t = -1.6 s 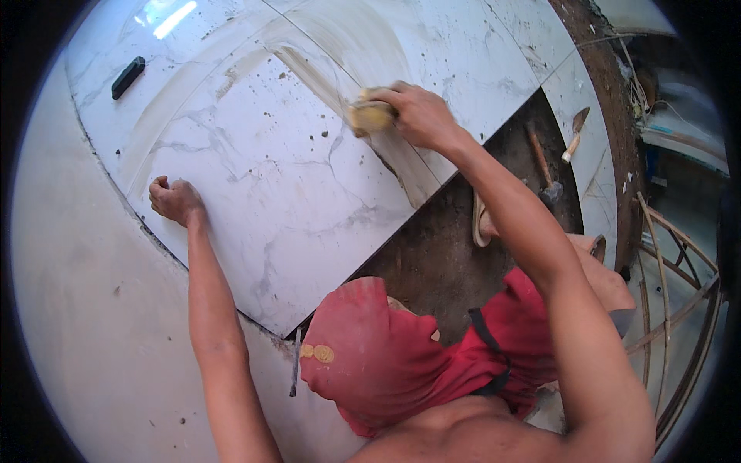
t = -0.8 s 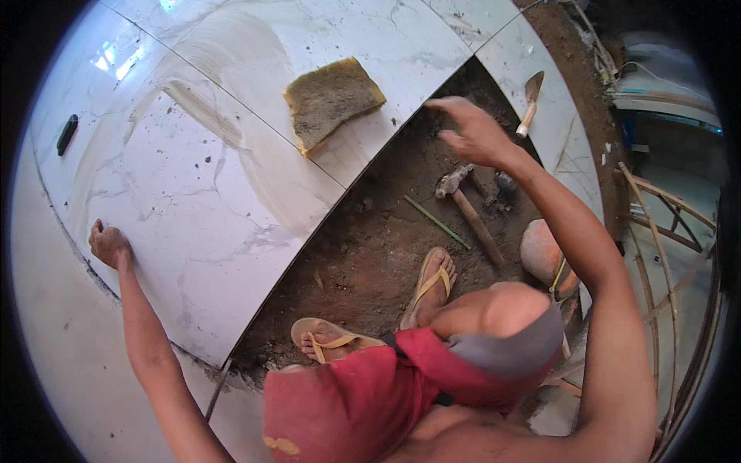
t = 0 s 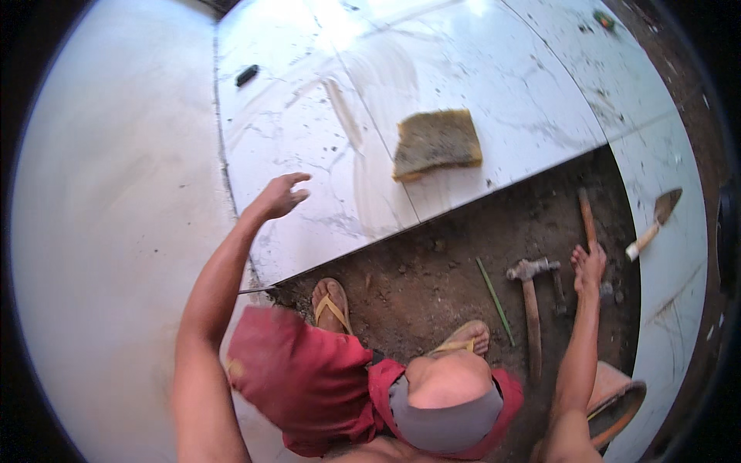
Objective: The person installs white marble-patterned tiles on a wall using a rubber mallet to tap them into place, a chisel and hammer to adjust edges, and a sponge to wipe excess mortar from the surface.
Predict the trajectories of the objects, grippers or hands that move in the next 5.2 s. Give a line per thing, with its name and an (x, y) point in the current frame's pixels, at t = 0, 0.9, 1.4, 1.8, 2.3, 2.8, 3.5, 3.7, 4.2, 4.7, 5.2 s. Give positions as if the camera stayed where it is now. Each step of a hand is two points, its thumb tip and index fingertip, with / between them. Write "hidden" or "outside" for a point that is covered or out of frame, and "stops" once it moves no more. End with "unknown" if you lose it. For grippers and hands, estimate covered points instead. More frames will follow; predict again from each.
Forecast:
rubber mallet with wooden handle: (593, 245) (208, 89) (214, 95) (238, 93) (277, 111) (277, 69) (268, 93) (266, 103) (224, 116) (220, 138) (176, 144)
left hand: (306, 193)/(307, 177) (305, 151)/(283, 122) unknown
right hand: (593, 240)/(592, 241) (336, 124)/(347, 119) (284, 122)/(297, 113) (304, 126)/(315, 116) (342, 141)/(355, 135) (341, 108)/(360, 108) (333, 128)/(346, 120) (335, 133)/(347, 129) (313, 139)/(323, 129) (281, 145)/(293, 139) (229, 153)/(241, 148)

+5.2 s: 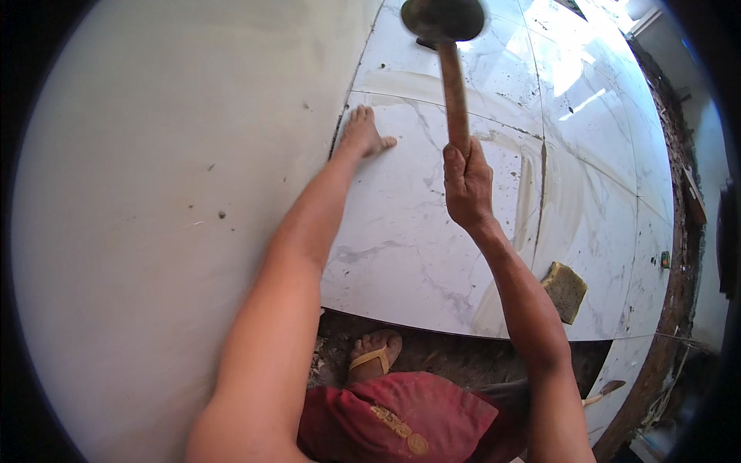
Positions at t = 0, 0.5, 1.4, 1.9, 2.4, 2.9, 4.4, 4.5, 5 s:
rubber mallet with wooden handle: (453, 79) (435, 108) (500, 148) (484, 207) (474, 196) (482, 217) (483, 158) (497, 186) (488, 376)
left hand: (395, 149)/(366, 107) (389, 172)/(370, 125) (406, 175)/(403, 118) (406, 171)/(406, 121) (399, 178)/(378, 127) (401, 170)/(383, 118) (395, 162)/(381, 112) (393, 160)/(379, 111) (481, 136)/(470, 107)
right hand: (449, 149)/(452, 150) (432, 169)/(440, 170) (495, 202)/(496, 209) (497, 264)/(500, 266) (486, 256)/(495, 252) (494, 277)/(498, 274) (495, 219)/(492, 227) (501, 261)/(497, 260) (484, 410)/(487, 407)

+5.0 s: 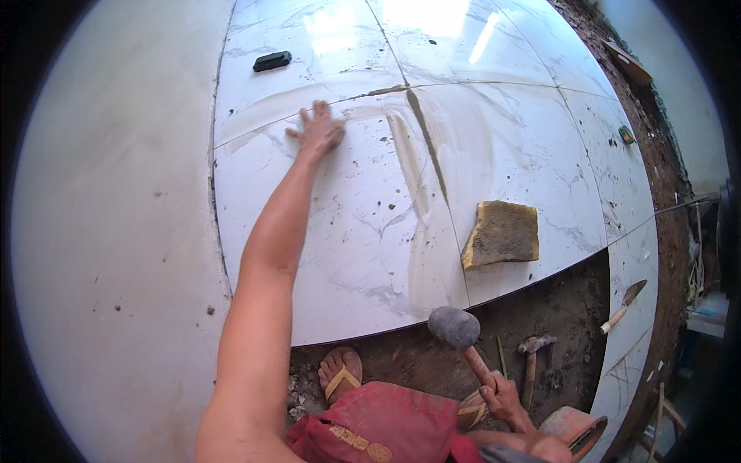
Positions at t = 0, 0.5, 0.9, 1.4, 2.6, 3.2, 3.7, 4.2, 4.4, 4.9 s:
rubber mallet with wooden handle: (470, 352) (492, 351) (477, 350) (467, 346) (514, 325) (412, 313) (398, 291) (371, 142) (377, 125) (355, 185)
left hand: (341, 124)/(321, 103) (403, 108)/(399, 82) (412, 130)/(418, 106) (426, 251)/(450, 225) (462, 286)/(476, 244) (352, 243)/(343, 184) (335, 218)/(333, 172) (330, 180)/(307, 134) (338, 181)/(313, 134) (287, 214)/(253, 169)
right hand: (480, 390)/(485, 383) (489, 392)/(491, 392) (478, 391)/(483, 386) (472, 391)/(477, 382) (501, 373)/(492, 375) (437, 361)/(446, 350) (444, 349)/(451, 330) (398, 209)/(408, 202) (403, 201)/(413, 194) (389, 230)/(399, 220)

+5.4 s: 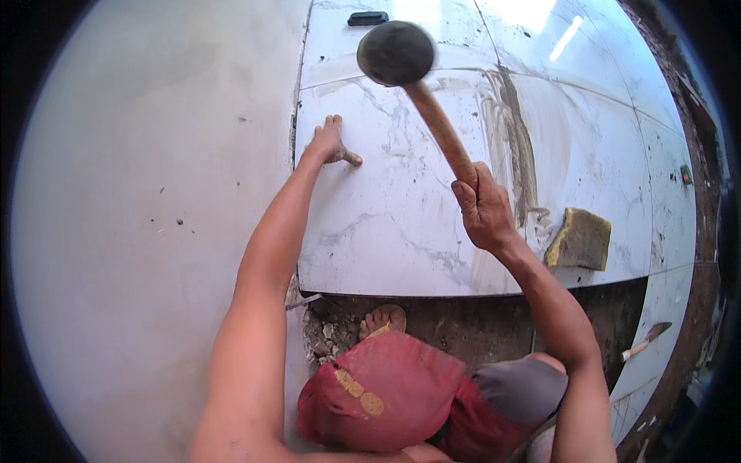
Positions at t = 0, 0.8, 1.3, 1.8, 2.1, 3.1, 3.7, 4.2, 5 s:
rubber mallet with wooden handle: (426, 104) (620, 287) (605, 152) (545, 361) (556, 400) (542, 441) (492, 440) (488, 446) (488, 446)
metal chisel: (574, 367) (574, 367) (574, 367) (574, 367) (574, 367) (574, 367) (574, 367) (575, 365) (558, 365)
left hand: (360, 165)/(334, 117) (505, 129)/(507, 95) (508, 125)/(510, 96) (505, 271)/(525, 228) (512, 278)/(528, 225) (350, 178)/(322, 163) (437, 176)/(424, 152) (584, 217)/(592, 210) (413, 168)/(385, 140)
right hand: (456, 187)/(466, 184) (586, 321)/(581, 307) (586, 207)/(579, 210) (561, 375)/(554, 359) (584, 412)/(565, 376) (550, 450)/(567, 440) (502, 433)/(515, 423) (555, 381)/(571, 376) (541, 371)/(562, 365)

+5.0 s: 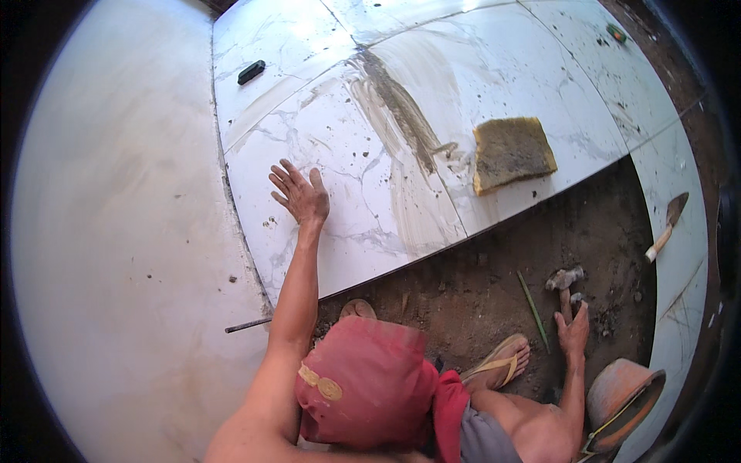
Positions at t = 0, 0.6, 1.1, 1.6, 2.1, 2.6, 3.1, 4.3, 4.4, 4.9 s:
yellow sponge: (512, 153) (512, 153) (509, 187) (423, 454) outside outside outside (639, 438) stops
metal hammer with wooden handle: (565, 297) (564, 344) hidden outside outside outside outside outside outside outside
metal chisel: (577, 301) (572, 343) hidden hidden hidden hidden hidden outside outside outside
small bucket with a trowel inside: (580, 462) (580, 462) (580, 462) (580, 462) (580, 462) (580, 462) (580, 462) (583, 462) outside outside
left hand: (321, 173)/(290, 162) (483, 165)/(476, 128) (498, 197)/(487, 191) outside/(389, 461) outside outside outside (603, 456)/(603, 447) outside unknown
right hand: (559, 315)/(582, 299) (560, 370)/(576, 352) outside outside outside outside outside outside outside outside

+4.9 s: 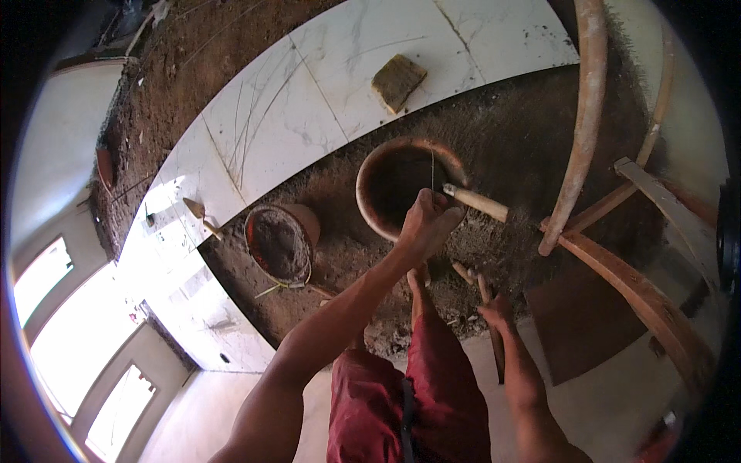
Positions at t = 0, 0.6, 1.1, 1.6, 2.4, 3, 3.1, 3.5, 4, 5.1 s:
metal hammer with wooden handle: (491, 310) (447, 256) (377, 194) (384, 194) (384, 194) hidden hidden hidden hidden hidden
small bucket with a trowel inside: (411, 189) (448, 133) stops
orange mortar bucket with yellow handle: (281, 242) (281, 242) (281, 242) (285, 239) (274, 240) (275, 250) (280, 249) (306, 238) stops
left hand: (456, 214)/(439, 205) (386, 279)/(387, 265) (328, 380)/(324, 370) (315, 371)/(311, 361) (343, 372)/(340, 366) (372, 381)/(362, 369) (375, 390)/(370, 378) (386, 420)/(407, 410) (398, 427)/(413, 425) (390, 429)/(398, 424)
right hand: (482, 308)/(493, 301) (448, 265)/(441, 242) (388, 228)/(391, 203) (299, 267)/(301, 271) (287, 261)/(289, 241) (280, 269)/(288, 258) (283, 264)/(291, 254) (319, 238)/(321, 215) (441, 354)/(464, 336) outside

